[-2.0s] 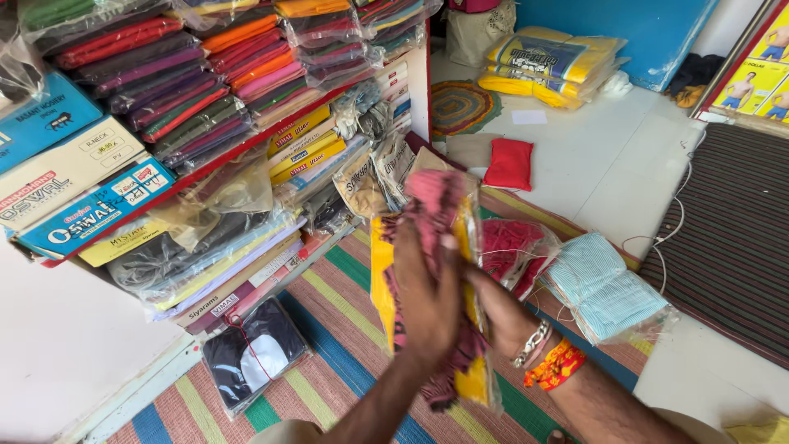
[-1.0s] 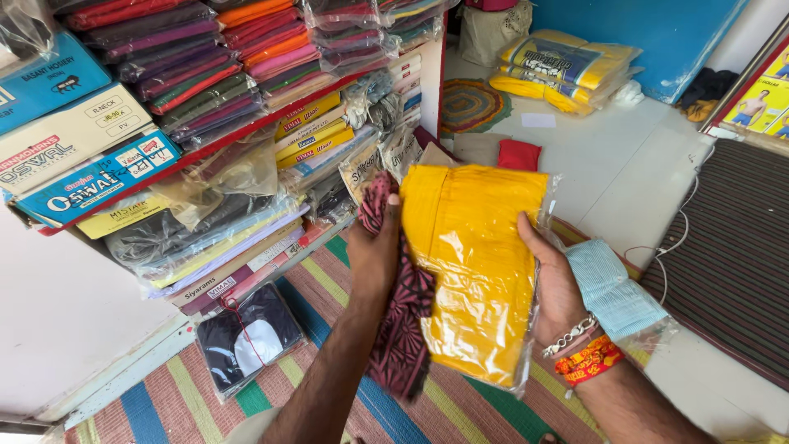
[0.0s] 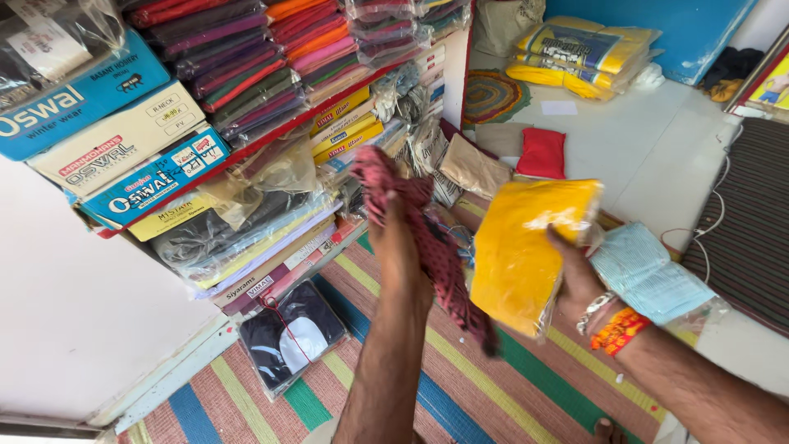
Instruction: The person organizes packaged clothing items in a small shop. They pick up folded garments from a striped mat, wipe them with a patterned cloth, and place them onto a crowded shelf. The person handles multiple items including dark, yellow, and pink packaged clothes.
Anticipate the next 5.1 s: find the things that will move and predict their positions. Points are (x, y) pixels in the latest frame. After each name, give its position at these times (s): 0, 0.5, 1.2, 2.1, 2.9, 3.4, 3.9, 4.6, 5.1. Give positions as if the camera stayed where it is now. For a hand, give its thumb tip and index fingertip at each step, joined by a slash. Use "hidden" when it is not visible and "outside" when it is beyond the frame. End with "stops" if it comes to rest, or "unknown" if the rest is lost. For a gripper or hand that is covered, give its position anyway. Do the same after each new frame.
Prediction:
pink and black patterned cloth: (425, 241) (380, 234) (424, 234) (491, 301) (524, 191) (526, 195) (486, 240) (501, 280) (458, 286)
yellow garment in clear packet: (528, 253) (408, 307) (389, 284) stops
pink garment in clear packet: (540, 245) (540, 245) (540, 245) (540, 245) (593, 235) (597, 240) (621, 177) (589, 183) (555, 229)
left hand: (395, 198)/(398, 188) (331, 197)/(349, 189) (383, 190)/(409, 183) (543, 289)/(530, 268) (593, 191)/(599, 189) (604, 199)/(611, 199) (568, 209)/(582, 180) (597, 294)/(617, 264) (476, 199)/(482, 214)
right hand: (549, 228)/(524, 225) (416, 252)/(421, 246) (582, 217)/(571, 208) (652, 254)/(631, 235) (683, 247)/(687, 214) (663, 278)/(669, 236) (733, 179)/(623, 217) (636, 195)/(616, 182) (653, 226)/(609, 207)

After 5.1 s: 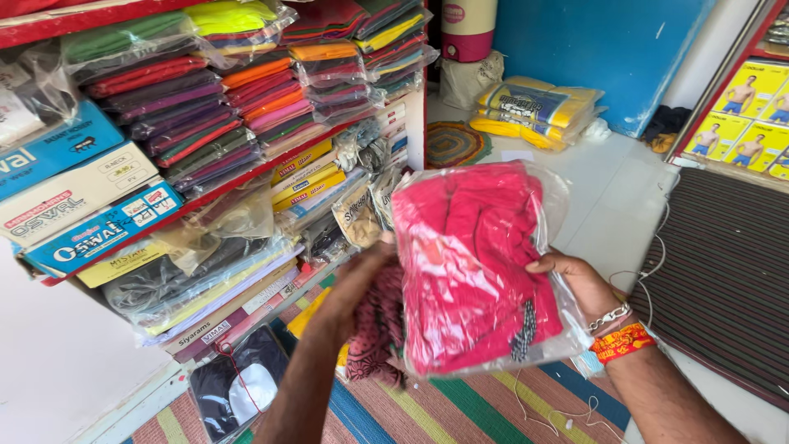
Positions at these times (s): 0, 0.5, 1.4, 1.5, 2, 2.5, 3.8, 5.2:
pink and black patterned cloth: (374, 323) (369, 333) (354, 257) (394, 274) (440, 311) (415, 320) (399, 299) (392, 274)
pink garment in clear packet: (478, 269) (463, 268) (472, 262) (472, 265) (466, 273) (451, 288) (464, 331) (488, 302)
left hand: (385, 245)/(398, 258) (394, 236)/(404, 248) (296, 226)/(319, 221) (369, 237)/(368, 231) (451, 251)/(424, 206) (374, 219)/(381, 206) (413, 226)/(405, 234) (371, 221)/(388, 227)
right hand: (531, 266)/(502, 249) (518, 251)/(507, 238) (502, 252)/(488, 237) (496, 250)/(476, 243) (488, 255)/(463, 249) (457, 276)/(443, 258) (441, 319)/(437, 308) (510, 268)/(506, 247)

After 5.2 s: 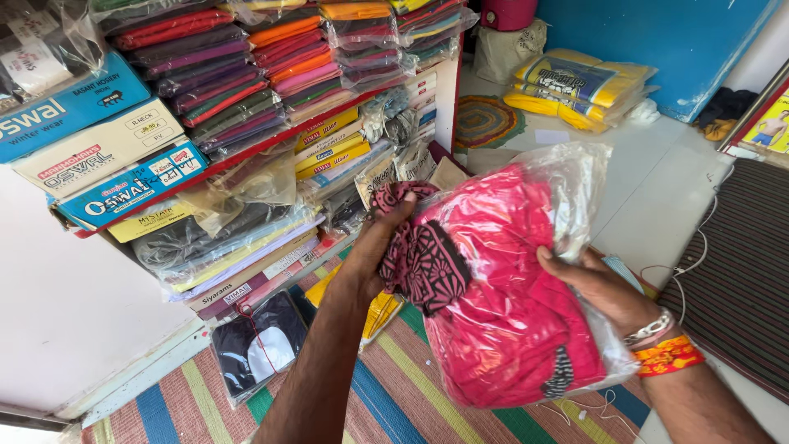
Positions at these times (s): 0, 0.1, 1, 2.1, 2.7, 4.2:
pink and black patterned cloth: (419, 253) (424, 254) (440, 219) (426, 208) (416, 243) (413, 259)
pink garment in clear packet: (512, 286) (514, 282) (518, 311) (509, 267) (507, 256) (512, 224)
left hand: (401, 195)/(418, 202) (408, 198)/(416, 201) (459, 206)/(449, 213) (456, 213)/(429, 192) (423, 215)/(439, 217) (434, 225)/(437, 220)
right hand: (548, 256)/(541, 232) (555, 253)/(550, 232) (538, 284)/(523, 253) (534, 244)/(525, 225) (559, 229)/(541, 220) (553, 234)/(529, 227)

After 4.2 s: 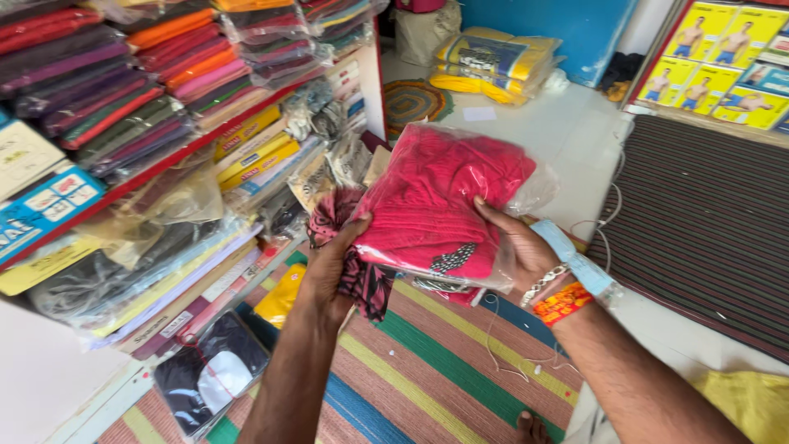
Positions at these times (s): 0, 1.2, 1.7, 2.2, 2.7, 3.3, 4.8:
pink and black patterned cloth: (351, 253) (331, 217) (340, 188) (332, 170) (301, 191) (382, 211) (396, 200)
pink garment in clear packet: (444, 203) (413, 213) (403, 240) (390, 263) (392, 265) (407, 260) (438, 241)
left hand: (366, 215)/(371, 210) (311, 195)/(309, 188) (376, 193)/(361, 179) (357, 182)/(338, 167) (340, 187)/(333, 181) (410, 221)/(367, 180) (404, 229)/(377, 185)
right hand: (483, 207)/(461, 204) (452, 249)/(438, 222) (430, 279)/(419, 235) (426, 300)/(411, 263) (426, 303)/(416, 254) (431, 252)/(422, 232) (467, 212)/(439, 226)

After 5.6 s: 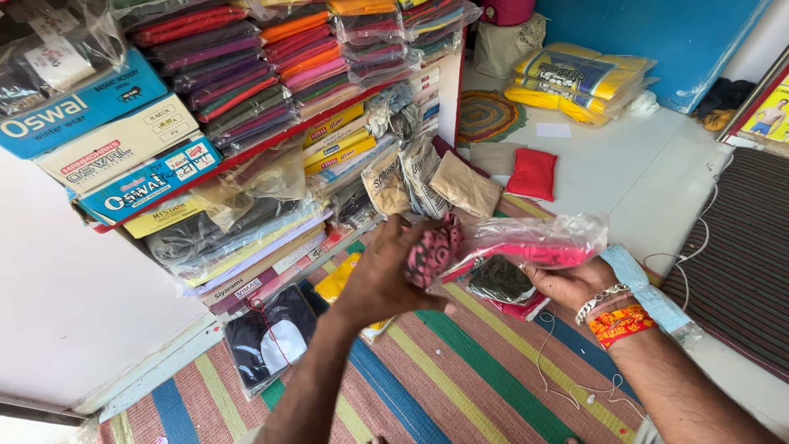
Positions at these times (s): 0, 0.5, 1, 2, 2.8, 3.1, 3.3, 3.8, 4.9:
pink and black patterned cloth: (433, 250) (383, 246) (359, 265) (338, 246) (425, 251) (467, 281) (479, 301) (471, 326) (513, 255)
pink garment in clear packet: (524, 244) (470, 225) (465, 274) (399, 266) (362, 283) stops
olive green garment in clear packet: (502, 277) (502, 277) (502, 277) (502, 277) (502, 277) (502, 277) (502, 277) (502, 277) (531, 305)
left hand: (445, 300)/(434, 227) (411, 245)/(399, 217) (387, 231)/(375, 209) (353, 196)/(344, 193) (389, 180)/(423, 196) (444, 211)/(464, 237) (497, 269)/(481, 270) (512, 340)/(509, 330) (506, 264)/(531, 247)
right hand: (552, 228)/(527, 226) (563, 211)/(569, 220) (492, 247)/(488, 223) (384, 293)/(387, 295) (520, 241)/(520, 227) (562, 263)/(560, 235) (581, 284)/(575, 254) (596, 280)/(590, 245) (529, 292)/(536, 259)

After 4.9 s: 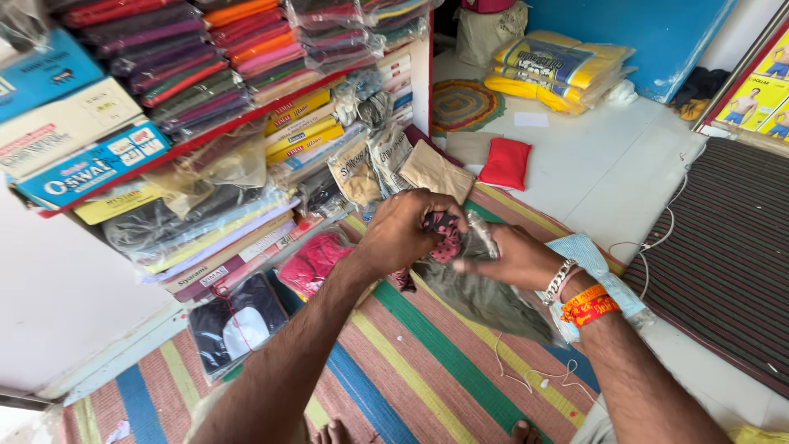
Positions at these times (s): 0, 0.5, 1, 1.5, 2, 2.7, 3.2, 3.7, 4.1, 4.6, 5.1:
pink and black patterned cloth: (440, 234) (330, 196) (421, 212) (386, 190) (396, 194) (441, 223) (370, 230) (390, 206) (406, 206) (394, 201) (378, 226)
olive green garment in clear packet: (483, 286) (479, 261) (452, 284) (457, 283) (447, 297) (469, 261) (451, 246) (456, 246) (457, 240) (469, 234) (476, 229)
left hand: (435, 244)/(456, 226) (241, 171)/(278, 146) (448, 249)/(440, 190) (424, 190)/(396, 153) (412, 178)/(402, 164) (467, 261)/(451, 211) (371, 186)/(378, 193) (420, 216)/(401, 198) (437, 227)/(415, 199) (415, 226)/(396, 203) (393, 204)/(390, 216)
right hand: (464, 271)/(477, 240) (494, 215)/(482, 204) (476, 218)/(446, 203) (472, 220)/(448, 212) (463, 225)/(440, 220) (504, 196)/(467, 193) (486, 208)/(448, 215) (484, 203)/(442, 204) (486, 203)/(449, 202) (500, 201)/(457, 201) (527, 196)/(491, 199)

